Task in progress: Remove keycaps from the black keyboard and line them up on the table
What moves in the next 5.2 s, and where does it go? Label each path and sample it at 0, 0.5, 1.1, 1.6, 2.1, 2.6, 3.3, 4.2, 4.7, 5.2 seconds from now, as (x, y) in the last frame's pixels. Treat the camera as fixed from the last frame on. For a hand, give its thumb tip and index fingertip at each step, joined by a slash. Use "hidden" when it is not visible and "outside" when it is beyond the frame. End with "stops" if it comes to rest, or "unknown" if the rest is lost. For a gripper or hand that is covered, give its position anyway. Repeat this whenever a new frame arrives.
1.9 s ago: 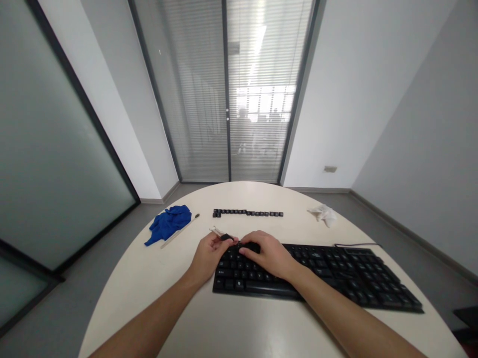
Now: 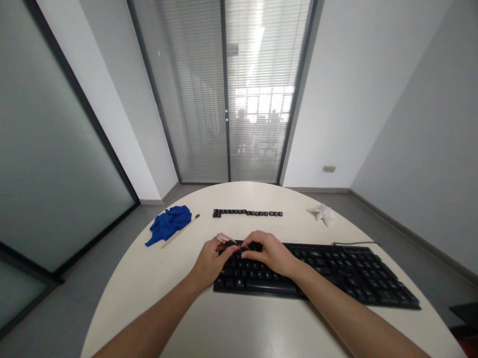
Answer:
wire keycap puller with black handle: (230, 244) (230, 247) (223, 237) (217, 234) (210, 230) (203, 228) (205, 228) (209, 227) (223, 235) (236, 244)
black keycap: hidden hidden hidden hidden (241, 241) (233, 220) (224, 214) stops
left hand: (237, 245)/(238, 248) (236, 246)/(239, 248) (233, 237)/(228, 241) (225, 234)/(223, 238) (217, 230)/(214, 233) (211, 226)/(209, 230) (213, 227)/(212, 232) (216, 227)/(215, 229) (230, 238)/(232, 241) (241, 247)/(242, 248)
right hand: (242, 256)/(242, 249) (243, 257)/(242, 248) (243, 253)/(236, 245) (245, 250)/(239, 242) (242, 246)/(243, 241) (233, 225)/(233, 221) (225, 216)/(225, 214) (228, 220)/(227, 214) (248, 240)/(244, 242) (246, 240)/(242, 242)

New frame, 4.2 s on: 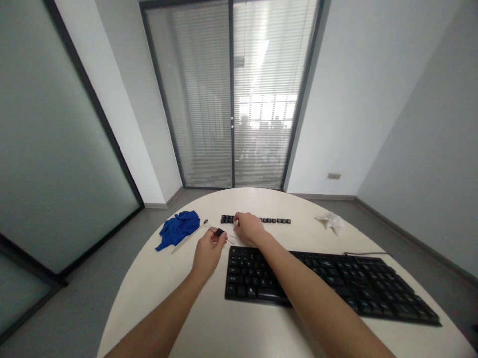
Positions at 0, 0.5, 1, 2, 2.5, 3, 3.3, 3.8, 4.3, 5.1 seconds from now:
wire keycap puller with black handle: (219, 233) (234, 242) (248, 251) (236, 242) (240, 247) (240, 249) (233, 244) (233, 242) (236, 243) (223, 237)
left hand: (226, 233)/(225, 235) (241, 245)/(242, 248) (253, 254)/(253, 255) (244, 244)/(242, 246) (247, 248)/(247, 252) (247, 249)/(248, 255) (243, 244)/(240, 248) (243, 243)/(238, 247) (245, 245)/(242, 249) (231, 238)/(229, 243)
right hand: (237, 226)/(235, 221) (258, 247)/(254, 250) (256, 247)/(252, 250) (257, 252)/(252, 252) (256, 261)/(250, 254) (252, 261)/(247, 254) (253, 259)/(245, 251) (252, 260)/(243, 256) (251, 263)/(241, 258) (254, 245)/(254, 243)

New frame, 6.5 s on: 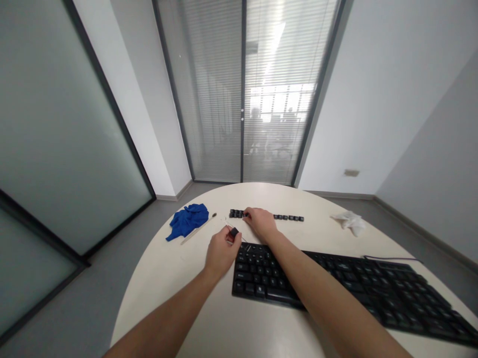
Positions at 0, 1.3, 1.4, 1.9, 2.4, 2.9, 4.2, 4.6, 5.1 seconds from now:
wire keycap puller with black handle: (234, 233) (247, 239) (249, 241) (254, 244) (261, 250) (252, 242) (250, 244) (251, 242) (240, 236)
black keyboard: (345, 286) (345, 286) (345, 286) (341, 293) stops
left hand: (240, 234)/(239, 239) (254, 242)/(254, 245) (256, 245)/(257, 247) (258, 249)/(256, 254) (262, 251)/(262, 258) (257, 245)/(255, 251) (257, 247)/(255, 251) (258, 246)/(254, 252) (246, 238)/(243, 245)
right hand: (245, 218)/(246, 214) (269, 231)/(270, 236) (276, 244)/(276, 249) (274, 255)/(271, 257) (272, 256)/(269, 258) (272, 258)/(265, 259) (266, 269)/(258, 254) (265, 272)/(259, 264) (270, 257)/(266, 251)

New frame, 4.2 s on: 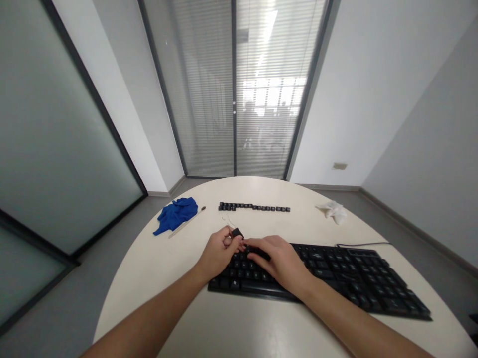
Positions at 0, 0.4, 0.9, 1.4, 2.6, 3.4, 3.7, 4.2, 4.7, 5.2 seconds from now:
wire keycap puller with black handle: (236, 234) (236, 232) (226, 227) (226, 227) (226, 227) (226, 226) (226, 226) (226, 227) (226, 227) (229, 227)
black keycap: hidden hidden (256, 242) (246, 220) (240, 207) stops
left hand: (242, 237)/(241, 240) (242, 236)/(239, 241) (232, 228)/(229, 235) (231, 229)/(229, 236) (231, 229)/(228, 237) (231, 229)/(228, 238) (231, 229)/(228, 237) (231, 229)/(228, 237) (231, 229)/(228, 238) (234, 230)/(233, 237)
right hand: (250, 257)/(243, 243) (249, 259)/(244, 252) (255, 246)/(251, 240) (248, 224)/(246, 221) (244, 209)/(240, 207) (243, 210)/(239, 207) (242, 209)/(239, 207) (241, 209)/(239, 207) (240, 210)/(239, 206) (257, 238)/(256, 232)

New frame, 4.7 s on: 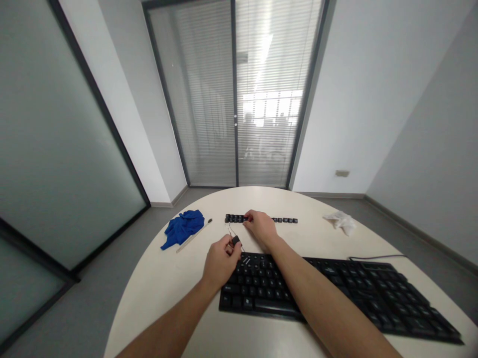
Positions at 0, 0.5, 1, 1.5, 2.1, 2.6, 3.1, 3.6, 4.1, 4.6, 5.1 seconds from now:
wire keycap puller with black handle: (235, 241) (239, 241) (245, 246) (248, 251) (251, 258) (249, 253) (241, 246) (241, 247) (241, 246) (242, 247) (244, 249)
black keyboard: (332, 292) (330, 292) (319, 294) stops
black keycap: hidden hidden hidden hidden hidden hidden (268, 260) (261, 242) (252, 222) stops
left hand: (241, 243)/(238, 252) (244, 244)/(242, 251) (249, 251)/(249, 260) (251, 255)/(249, 262) (255, 261)/(254, 265) (254, 257)/(252, 263) (247, 249)/(245, 255) stops
right hand: (247, 222)/(246, 218) (267, 252)/(265, 245) (273, 299)/(258, 261) (270, 294)/(257, 260) (268, 280)/(260, 264) (269, 284)/(261, 265) (269, 262)/(263, 257) (264, 242)/(261, 242) (254, 222)/(255, 223) (251, 222)/(251, 220) (252, 223)/(251, 218)

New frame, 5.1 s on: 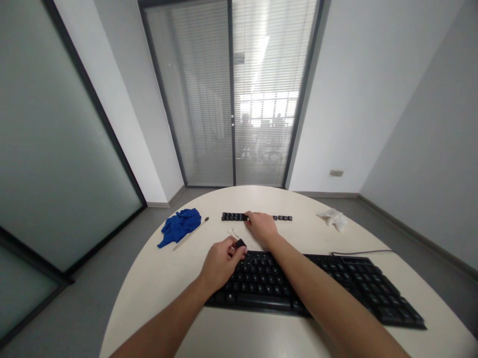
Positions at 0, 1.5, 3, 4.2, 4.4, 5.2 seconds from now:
wire keycap puller with black handle: (240, 245) (257, 256) (244, 248) stops
black keycap: hidden hidden hidden (267, 244) (263, 231) (252, 218)
left hand: (245, 246)/(244, 251) (257, 258)/(256, 264) (251, 248)/(250, 252) stops
right hand: (248, 221)/(247, 216) (264, 255)/(258, 257) (260, 267)/(255, 254) (269, 245)/(267, 243) (265, 234)/(264, 233) (251, 221)/(253, 218)

